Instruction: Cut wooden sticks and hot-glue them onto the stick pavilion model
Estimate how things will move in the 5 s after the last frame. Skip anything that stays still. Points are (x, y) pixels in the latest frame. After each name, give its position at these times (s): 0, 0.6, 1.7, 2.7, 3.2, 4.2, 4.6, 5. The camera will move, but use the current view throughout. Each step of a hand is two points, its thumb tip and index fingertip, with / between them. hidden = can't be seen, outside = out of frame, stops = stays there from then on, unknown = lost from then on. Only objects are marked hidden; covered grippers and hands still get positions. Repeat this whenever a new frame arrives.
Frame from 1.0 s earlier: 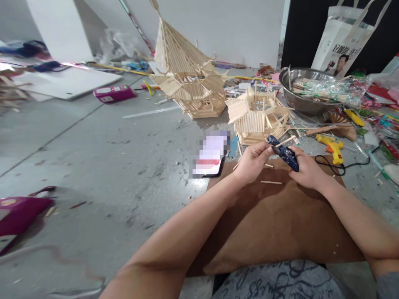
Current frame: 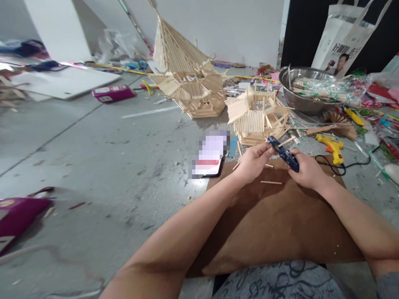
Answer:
blue ratchet cutter: (286, 155) (285, 154) (285, 154) (286, 155) (296, 168) (298, 175) (296, 176) (294, 176)
thin wooden stick: (284, 143) (283, 142) (284, 142) (282, 142) (291, 153) (289, 157) (288, 159) (286, 159)
left hand: (276, 149)/(278, 156) (274, 149)/(273, 155) (275, 150)/(273, 158) (280, 149)/(274, 157) (284, 159)/(282, 165) (278, 166)/(279, 166) (277, 168)/(277, 167) (275, 168)/(274, 169)
right hand: (290, 169)/(286, 157) (289, 169)/(285, 152) (290, 171)/(284, 150) (291, 170)/(286, 153) (301, 183)/(298, 181) (300, 192)/(302, 192) (297, 190)/(299, 192) (296, 190)/(300, 192)

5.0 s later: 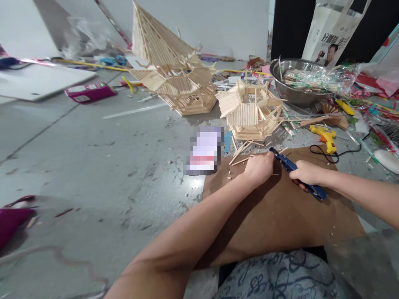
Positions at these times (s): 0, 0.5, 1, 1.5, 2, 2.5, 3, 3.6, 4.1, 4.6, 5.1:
blue ratchet cutter: (290, 166) (292, 164) (295, 158) (289, 153) (286, 156) (286, 156) (286, 156) (286, 156) (287, 149) (302, 133) (302, 131)
thin wooden stick: (281, 151) (283, 147) (276, 135) (277, 140) (277, 146) (277, 151) (284, 144) (282, 150) (270, 139) (277, 143) (280, 147)
left hand: (270, 160)/(269, 162) (272, 155)/(272, 156) (269, 145)/(268, 153) unknown
right hand: (292, 179)/(296, 181) (296, 182)/(292, 177) (300, 175)/(292, 170) (289, 164)/(295, 146) (280, 148)/(278, 141) (277, 150)/(278, 157) (283, 147)/(278, 147) (280, 151)/(277, 149) (290, 160)/(295, 162) (312, 147)/(308, 152) (300, 149)/(288, 140)

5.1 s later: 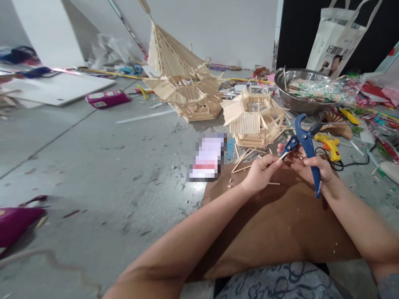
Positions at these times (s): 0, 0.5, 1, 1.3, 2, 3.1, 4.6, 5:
blue ratchet cutter: (304, 141) (299, 150) (288, 155) (289, 156) (287, 157) (302, 151) stops
thin wooden stick: (282, 156) (271, 144) (270, 147) (271, 148) (270, 151) (283, 163) (263, 134) (263, 134)
left hand: (283, 162)/(283, 170) (266, 149)/(268, 148) (267, 151)/(270, 150) (267, 152)/(271, 150) (268, 153)/(271, 152) (283, 167)/(278, 176) (263, 133)/(262, 141) (263, 131)/(262, 139)
right hand: (302, 160)/(290, 150) (292, 164)/(295, 146) (289, 168)/(287, 148) (289, 169)/(287, 150) (290, 170)/(287, 153) (290, 161)/(291, 157) stops

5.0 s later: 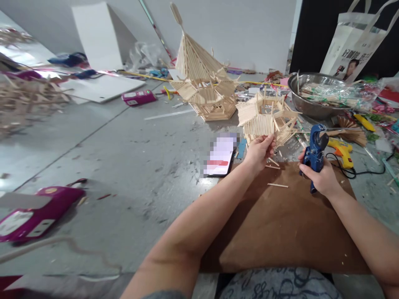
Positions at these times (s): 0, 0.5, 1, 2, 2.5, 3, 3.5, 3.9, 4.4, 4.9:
blue ratchet cutter: (315, 152) (314, 152) (313, 153) (323, 150) (324, 151) (314, 155) (295, 160) stops
thin wooden stick: (274, 135) (274, 135) (274, 134) (298, 164) (300, 164) (296, 171) (284, 158) stops
left hand: (275, 133)/(273, 141) (275, 134)/(273, 141) (273, 132)/(274, 138) (297, 171)/(293, 175) (288, 158)/(286, 169) (297, 173)/(297, 176) (283, 162)/(286, 160) (284, 163)/(285, 165) (284, 163)/(285, 166) (284, 162)/(287, 164)
right hand: (301, 165)/(302, 159) (300, 165)/(302, 158) (300, 166)/(302, 157) (305, 158)/(307, 154) (305, 158)/(309, 153) (299, 165)/(301, 160) (300, 171)/(299, 154) (300, 172)/(298, 155) (300, 173)/(298, 159) (299, 173)/(299, 162)

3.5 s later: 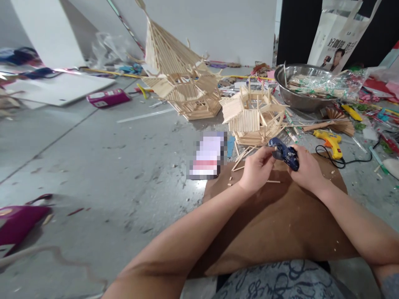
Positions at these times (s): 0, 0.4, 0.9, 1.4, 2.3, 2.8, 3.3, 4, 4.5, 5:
left hand: (273, 158)/(276, 155) (274, 159)/(275, 161) (273, 159)/(275, 162) (274, 158)/(277, 159) (275, 158)/(275, 161) (276, 160)/(276, 163) (277, 155)/(276, 158) (277, 159)/(277, 161) stops
right hand: (292, 166)/(289, 148) (291, 167)/(289, 149) (291, 168)/(289, 153) (291, 167)/(290, 156) (292, 166)/(291, 158) (292, 166)/(291, 155) (295, 159)/(296, 144) (292, 166)/(290, 151) (291, 167)/(290, 153) (291, 166)/(291, 155)

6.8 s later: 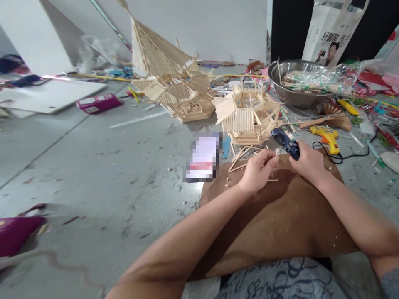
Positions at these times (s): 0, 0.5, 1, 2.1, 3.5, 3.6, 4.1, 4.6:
blue ratchet cutter: (287, 145) (289, 145) (287, 147) (288, 159) stops
thin wooden stick: (276, 157) (269, 150) (259, 140) (258, 129) (259, 127) (258, 129) (268, 136) (273, 138)
yellow hot glue gun: (327, 136) (327, 136) (327, 136) (327, 136) (327, 136) (326, 136) (325, 135) (321, 120)
left hand: (277, 158)/(275, 162) (273, 150)/(271, 153) (262, 141)/(262, 144) (259, 127)/(258, 135) (259, 126)/(258, 135) (260, 129)/(258, 136) (270, 141)/(269, 147) (275, 143)/(274, 150)
right hand: (291, 156)/(294, 147) (286, 155)/(294, 139) (286, 156)/(294, 142) (280, 146)/(280, 136) (271, 112)/(275, 115) (296, 117)/(299, 119) (326, 142)/(331, 144) (331, 124)/(322, 132)

